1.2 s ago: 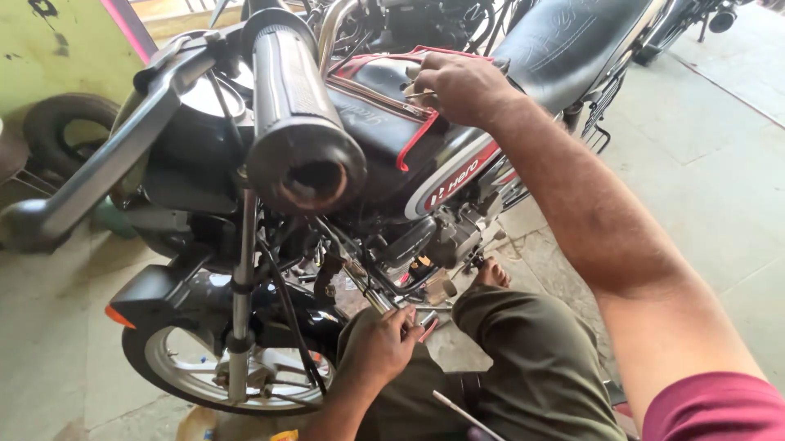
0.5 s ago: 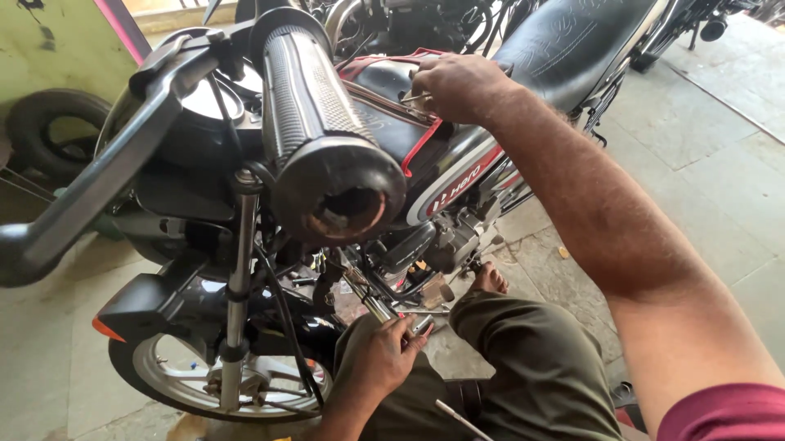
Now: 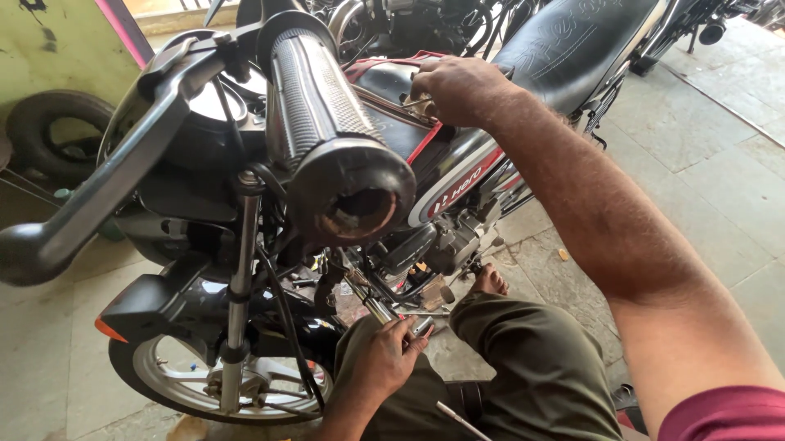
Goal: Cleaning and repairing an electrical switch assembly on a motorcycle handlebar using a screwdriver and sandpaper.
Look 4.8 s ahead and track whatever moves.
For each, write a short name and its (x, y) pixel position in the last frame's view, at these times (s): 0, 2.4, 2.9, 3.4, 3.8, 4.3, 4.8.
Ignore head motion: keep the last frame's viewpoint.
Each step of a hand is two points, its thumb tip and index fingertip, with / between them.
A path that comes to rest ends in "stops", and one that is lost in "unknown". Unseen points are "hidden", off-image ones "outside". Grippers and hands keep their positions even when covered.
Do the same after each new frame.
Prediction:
small wired switch contact block: (358, 281) hidden hidden hidden (353, 338) (358, 346) (362, 348)

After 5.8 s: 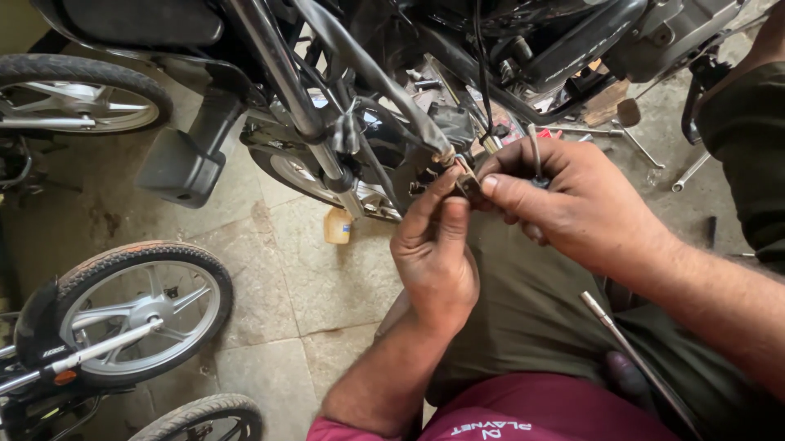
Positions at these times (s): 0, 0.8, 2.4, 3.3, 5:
small wired switch contact block: (469, 185) (470, 175) hidden hidden (430, 221)
left hand: (461, 204)/(453, 177) (449, 192)/(470, 176) unknown

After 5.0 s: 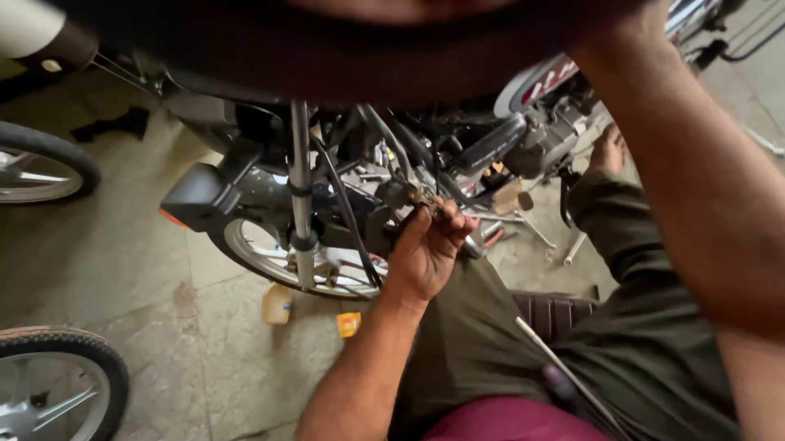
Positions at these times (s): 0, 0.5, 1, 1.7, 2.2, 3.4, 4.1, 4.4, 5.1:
small wired switch contact block: (433, 208) (441, 209) (447, 211) (443, 209) (444, 205) (449, 210) hidden hidden (458, 197)
left hand: (422, 213)/(437, 208) (428, 211)/(444, 205) (421, 213)/(437, 204) (432, 218)/(450, 220) (438, 219)/(457, 218) (437, 216)/(452, 207) (386, 186)/(395, 190) (373, 167)/(375, 171) (445, 199)/(456, 191)

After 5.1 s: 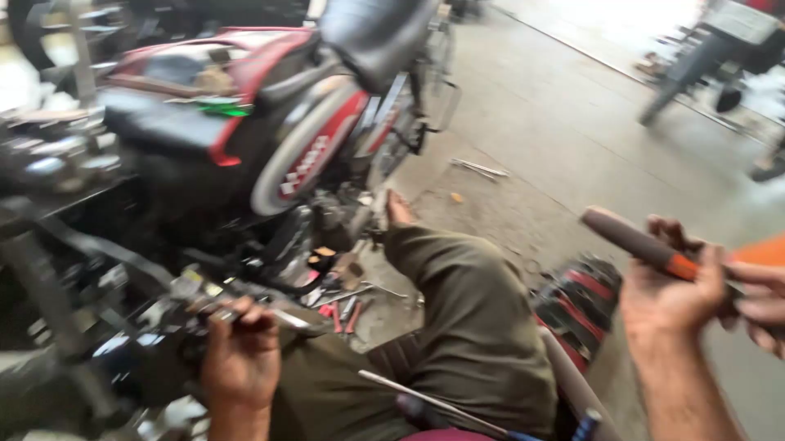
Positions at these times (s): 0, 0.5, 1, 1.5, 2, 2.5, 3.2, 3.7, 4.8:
flat metal file with orange and black handle: (656, 254) (361, 228) (236, 342) (232, 369) (231, 362) (226, 364) (208, 368) (231, 374) (209, 373)
small wired switch contact block: (223, 314) (228, 321) (213, 364) (196, 372) (217, 363) (215, 359) (220, 350) stops
left hand: (208, 324)/(221, 309) (217, 333)/(228, 315) (198, 374)/(209, 355) (197, 382)/(210, 367) (212, 374)/(224, 358) (215, 369)/(226, 347) (221, 362)/(221, 343) (217, 365)/(220, 345) (224, 365)/(220, 342)
right hand: (717, 254)/(685, 244) (376, 241)/(362, 246) (321, 360)/(292, 330) (335, 384)/(277, 359) (330, 380)/(274, 350) (318, 378)/(269, 356) (308, 377)/(257, 346) stops

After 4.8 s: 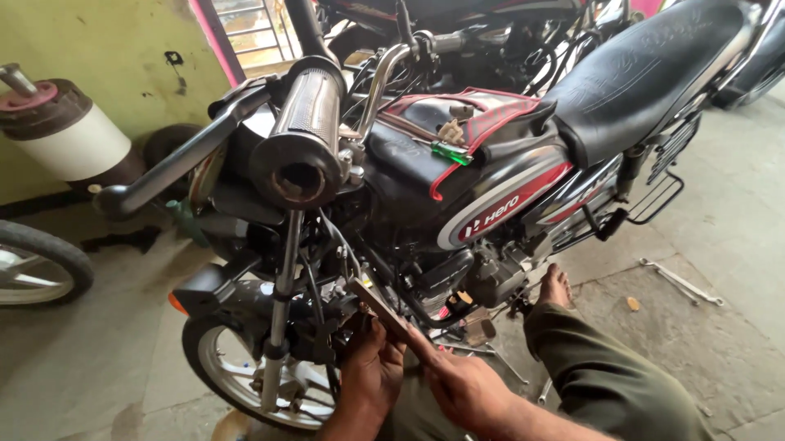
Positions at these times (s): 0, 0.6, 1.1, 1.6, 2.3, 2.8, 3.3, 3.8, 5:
flat metal file with orange and black handle: (392, 321) (398, 324) (387, 314) (405, 328) (393, 327) (417, 323) (423, 344) (409, 356) (395, 340)
small wired switch contact block: (373, 312) (375, 311) (373, 309) (372, 307) (372, 319) (376, 336) (376, 336) (373, 332) (377, 329)
left hand: (373, 325)/(376, 307) (375, 322)/(378, 304) (373, 321)/(380, 305) (373, 320)/(377, 300) (369, 332)/(381, 315) (368, 336)/(378, 326) (366, 340)/(379, 332) (370, 336)/(382, 329) (371, 334)/(374, 326)
right hand: (433, 380)/(417, 330) (437, 379)/(418, 330) (432, 374)/(413, 323) (439, 376)/(421, 330) (434, 386)/(412, 334) (456, 374)/(435, 324) (469, 399)/(446, 343) (460, 417)/(426, 357) (435, 404)/(414, 346)

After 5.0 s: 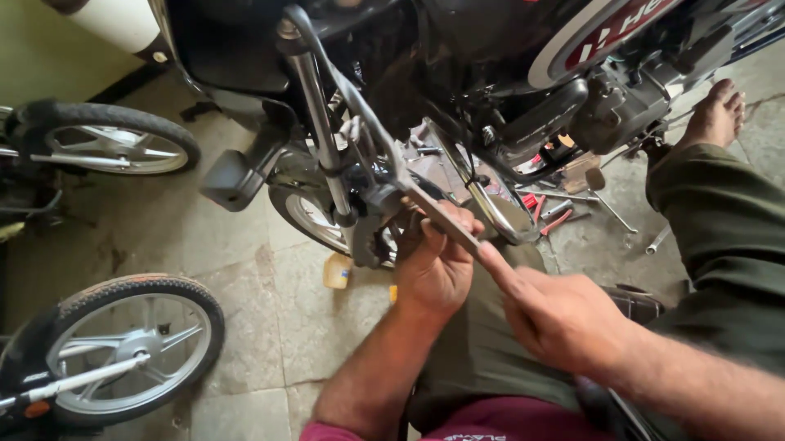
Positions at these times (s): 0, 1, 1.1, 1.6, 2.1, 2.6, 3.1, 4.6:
flat metal file with orange and black handle: (456, 230) (443, 225) (452, 230) (428, 216) (429, 203) (489, 251) (480, 256) (459, 246)
right hand: (505, 304)/(480, 243) (499, 301)/(471, 242) (505, 302)/(476, 244) (491, 292)/(465, 235) (501, 278)/(478, 218) (523, 313)/(509, 239) (518, 317)/(502, 256) (504, 306)/(479, 264)

